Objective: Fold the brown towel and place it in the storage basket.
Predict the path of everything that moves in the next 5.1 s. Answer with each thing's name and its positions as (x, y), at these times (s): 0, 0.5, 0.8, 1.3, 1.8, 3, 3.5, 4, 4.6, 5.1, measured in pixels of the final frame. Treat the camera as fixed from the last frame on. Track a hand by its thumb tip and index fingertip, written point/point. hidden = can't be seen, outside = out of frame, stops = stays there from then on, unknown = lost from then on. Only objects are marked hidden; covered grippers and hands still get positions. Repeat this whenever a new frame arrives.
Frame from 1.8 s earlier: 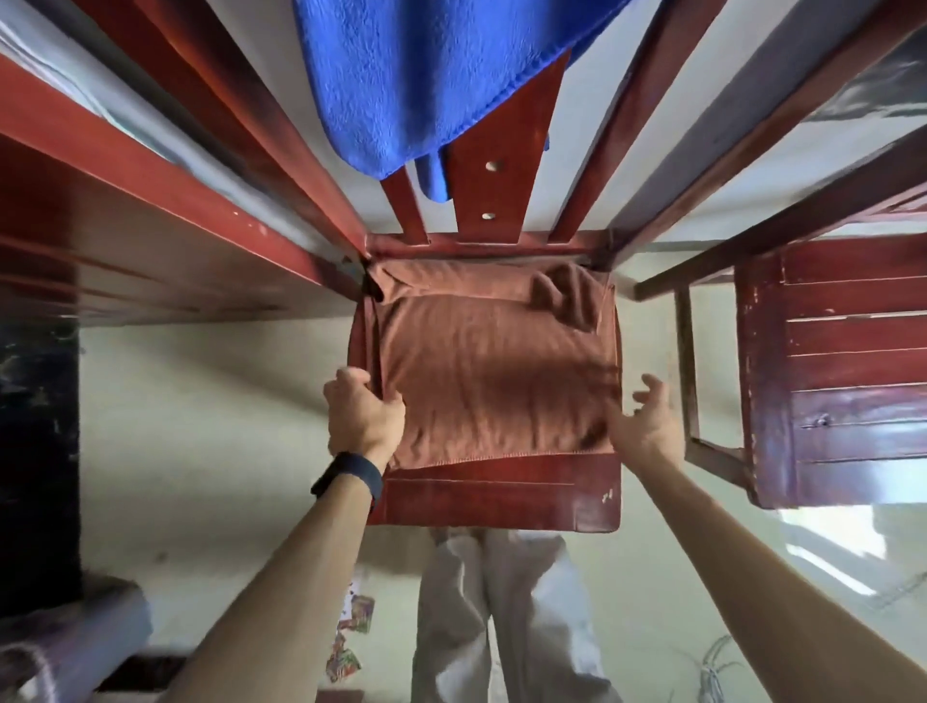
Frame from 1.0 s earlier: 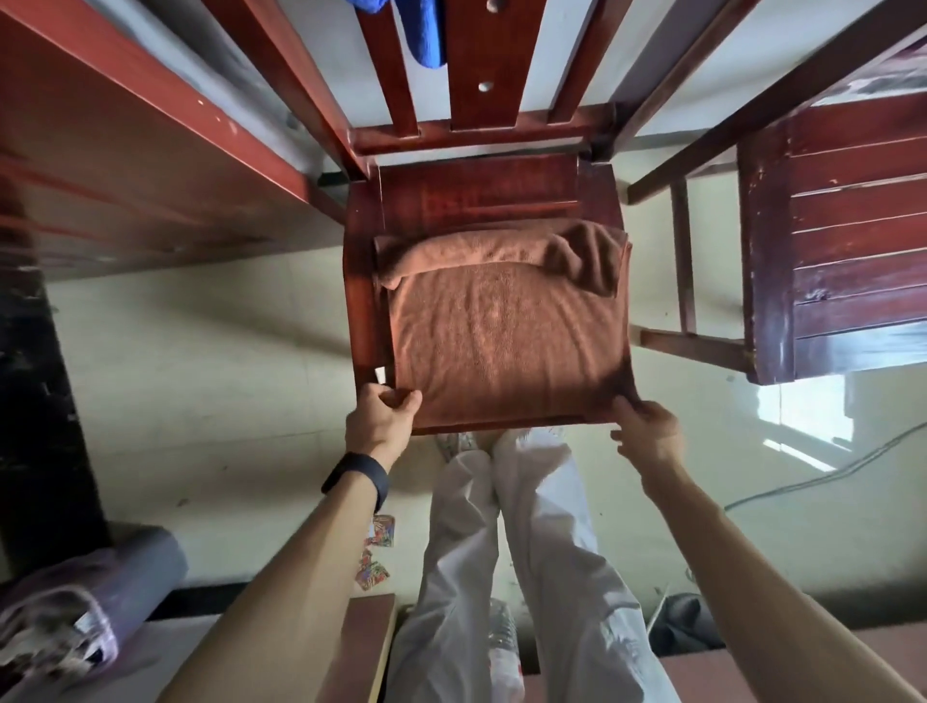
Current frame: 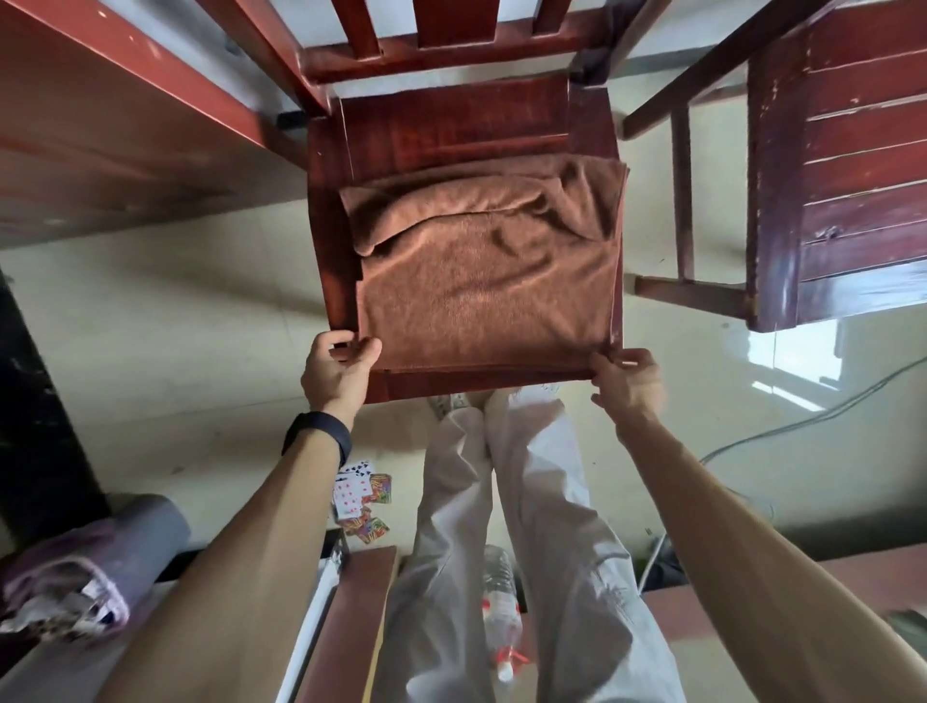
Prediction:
brown towel: (488, 268) (489, 269) (489, 269) (507, 288) (552, 507) (555, 531) (575, 39) (463, 328) (462, 292) (462, 279)
left hand: (380, 343)/(357, 337) (375, 350)/(361, 347) (373, 358)/(373, 359) (325, 339)/(311, 322) (67, 467)/(91, 342) unknown
right hand: (593, 355)/(607, 359) (579, 358)/(595, 361) (597, 358)/(603, 355) (682, 331)/(683, 334) outside unknown

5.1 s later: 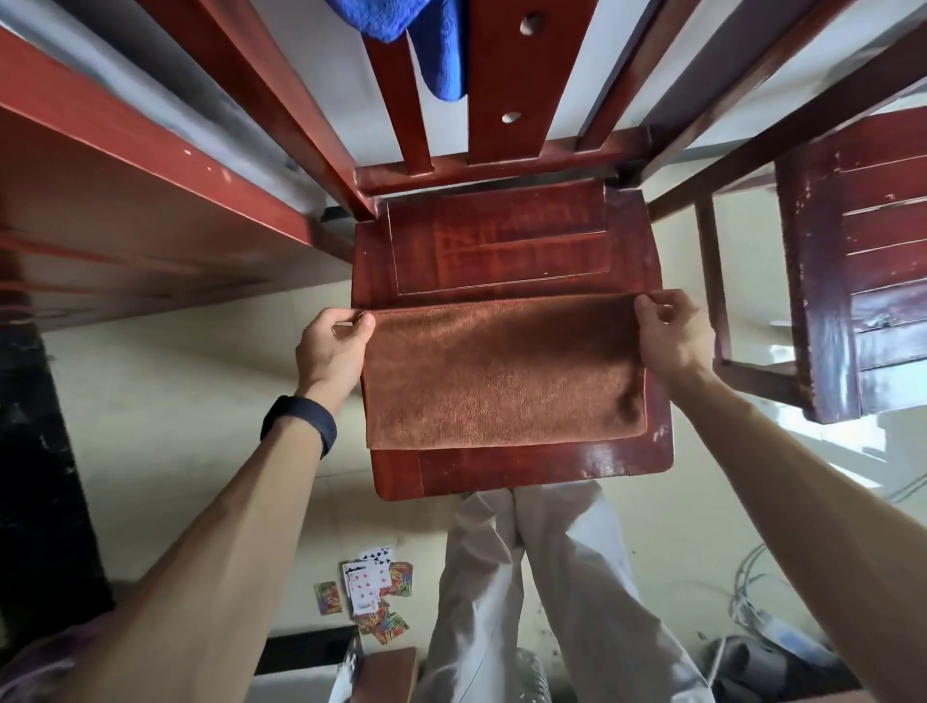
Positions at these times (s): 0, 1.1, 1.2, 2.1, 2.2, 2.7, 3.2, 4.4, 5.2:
brown towel: (503, 371) (498, 370) (502, 371) (530, 326) (530, 327) (537, 406) (552, 371) (546, 342) (539, 343)
left hand: (369, 313)/(362, 314) (457, 368)/(436, 320) (457, 372)/(437, 321) (471, 436)/(441, 422) (465, 451)/(447, 449) (459, 526)/(454, 515) (488, 404)/(480, 400) (506, 299)/(479, 273) (488, 324)/(462, 279)
right hand: (645, 295)/(644, 298) (537, 350)/(554, 303) (548, 357)/(566, 308) (582, 451)/(606, 447) (577, 452)/(589, 447) (594, 530)/(616, 521) (630, 428)/(632, 413) (623, 297)/(639, 306) (592, 329)/(630, 312)

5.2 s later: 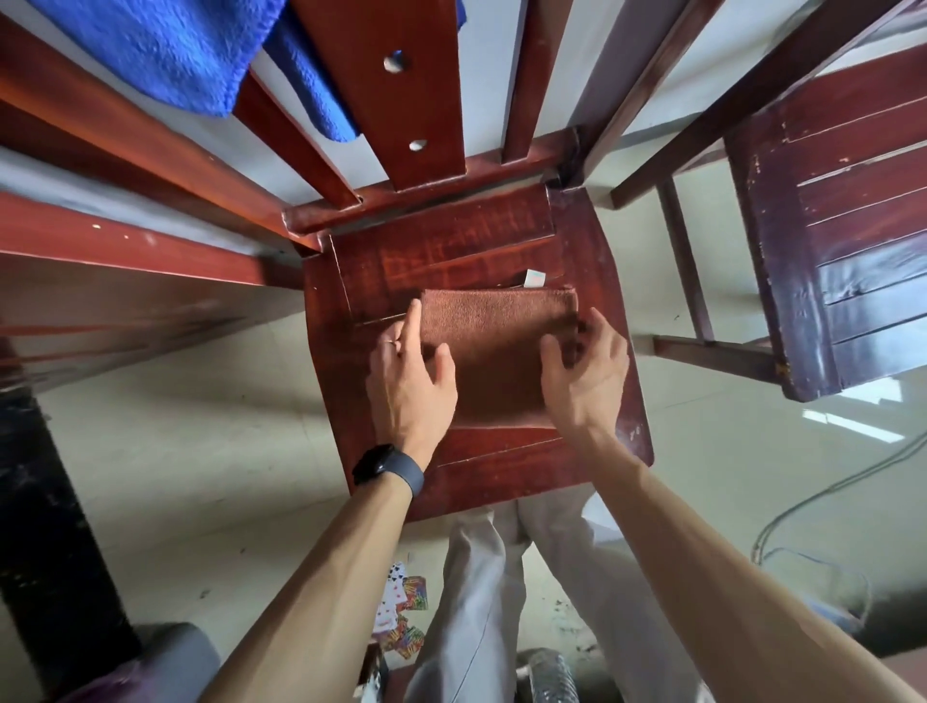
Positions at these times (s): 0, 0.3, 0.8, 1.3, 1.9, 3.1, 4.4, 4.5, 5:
brown towel: (498, 358) (497, 359) (544, 382) hidden hidden hidden outside outside outside
left hand: (443, 345)/(412, 304) (434, 346)/(420, 342) (453, 379)/(465, 349) unknown
right hand: (549, 337)/(589, 313) (538, 336)/(556, 328) (625, 375)/(628, 347) unknown

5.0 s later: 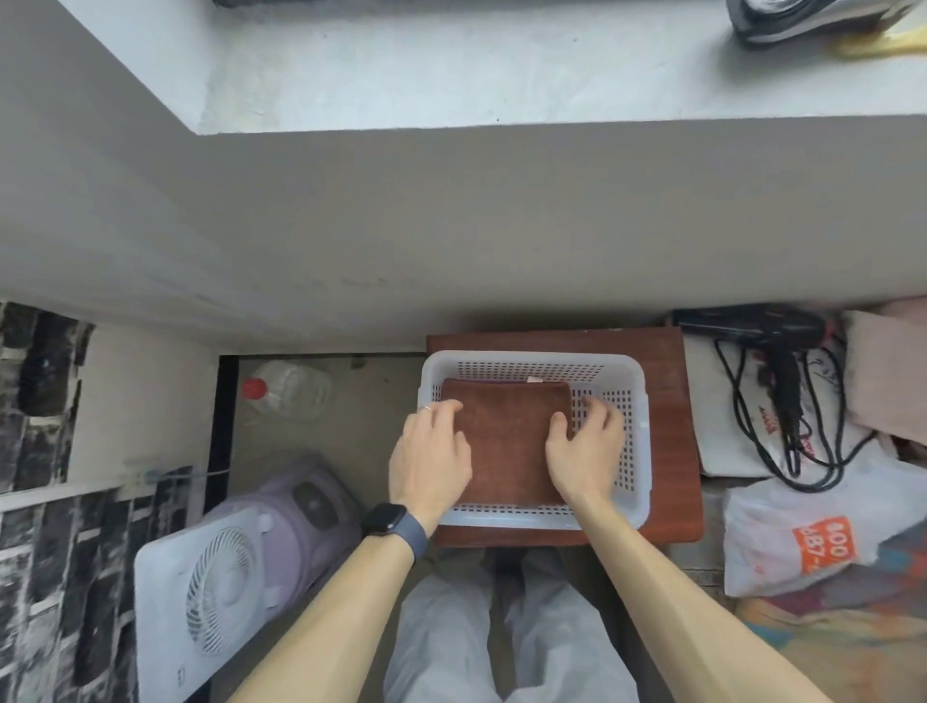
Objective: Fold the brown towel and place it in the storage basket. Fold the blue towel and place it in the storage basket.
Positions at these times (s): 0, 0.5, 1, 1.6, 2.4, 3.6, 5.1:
left hand: (458, 429)/(458, 401) (492, 431)/(479, 387) (494, 424)/(483, 382) (358, 611)/(337, 567) unknown
right hand: (561, 414)/(584, 398) (524, 420)/(533, 381) (523, 417)/(531, 380) (427, 562)/(401, 546) unknown

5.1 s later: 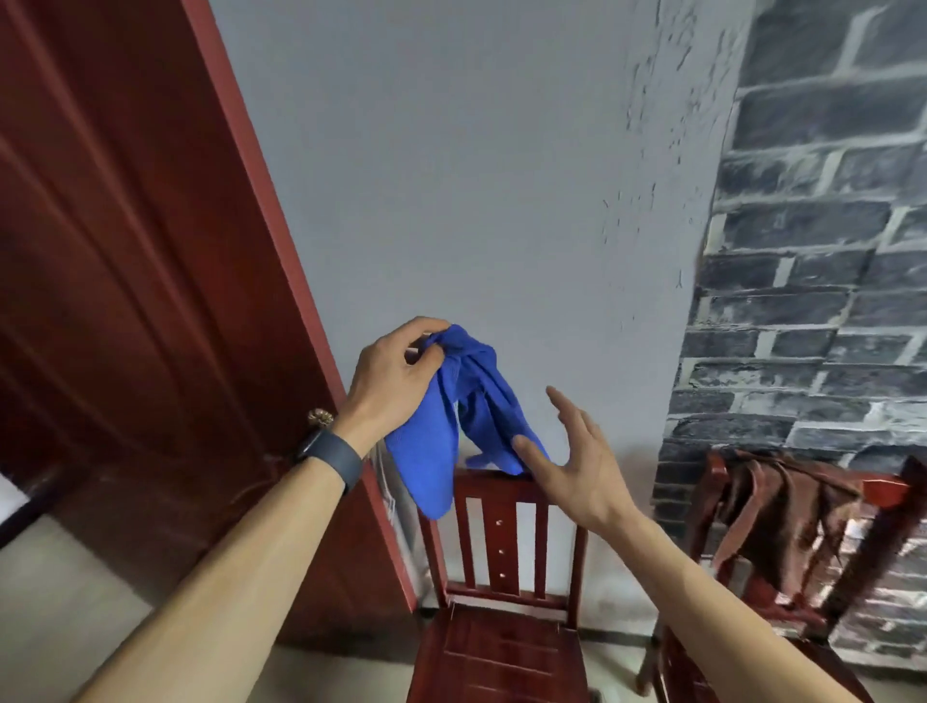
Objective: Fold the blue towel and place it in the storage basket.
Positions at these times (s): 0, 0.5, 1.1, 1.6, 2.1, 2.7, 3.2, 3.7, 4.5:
blue towel: (456, 406) (419, 548) (512, 649) (580, 648) (563, 633) (509, 589) (510, 534) (499, 569) outside
left hand: (435, 346)/(455, 329) (359, 381)/(383, 372) (474, 611)/(475, 647) outside/(549, 683) (470, 527)/(472, 518) (409, 459)/(419, 461) (386, 446)/(389, 441) (378, 455)/(376, 444) outside
right hand: (519, 440)/(551, 385) (476, 391)/(480, 408) (553, 508)/(542, 528) (646, 561)/(625, 563) (689, 611)/(719, 590) (687, 550)/(684, 525) (674, 490)/(684, 463) (671, 476)/(657, 472) outside

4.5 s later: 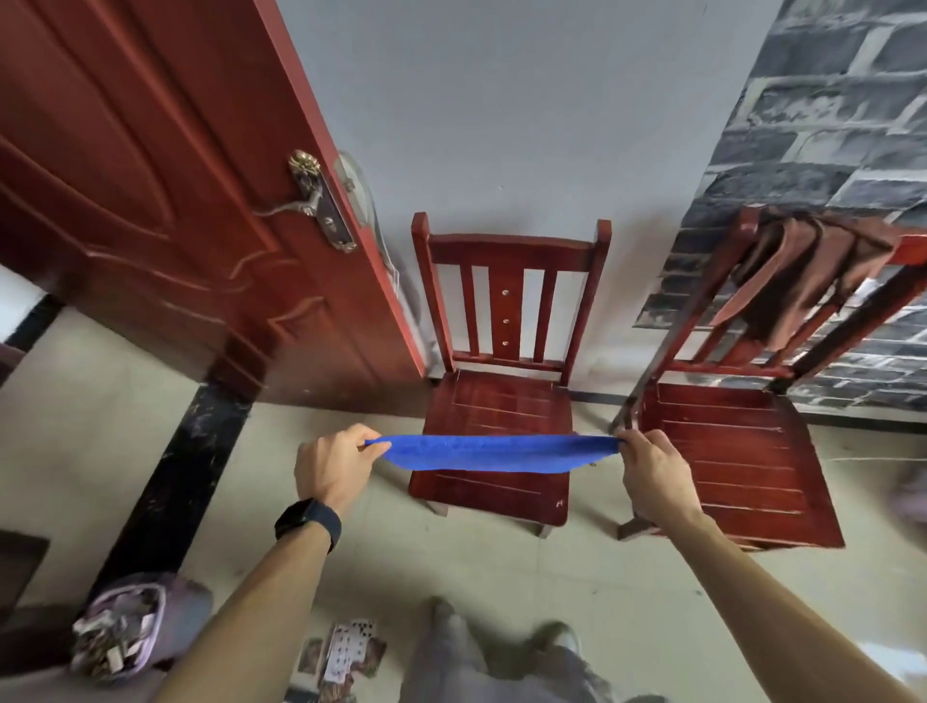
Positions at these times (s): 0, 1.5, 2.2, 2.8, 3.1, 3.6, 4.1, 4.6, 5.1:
blue towel: (492, 452) (496, 431) (495, 429) (496, 431) (493, 425) (474, 415) (472, 373) (470, 349) (471, 358)
left hand: (386, 440)/(379, 440) (425, 473)/(417, 475) (421, 480)/(420, 484) (427, 486)/(424, 492) (419, 467)/(410, 465) (398, 365)/(401, 364) (391, 351)/(390, 346) (374, 295)/(378, 295) (386, 314)/(378, 315)
right hand: (630, 448)/(621, 442) (542, 495)/(555, 499) (560, 489)/(561, 489) (560, 499)/(566, 505) (565, 481)/(575, 484) (581, 399)/(586, 409) (583, 392)/(580, 379) (599, 348)/(600, 346) (594, 357)/(605, 360)

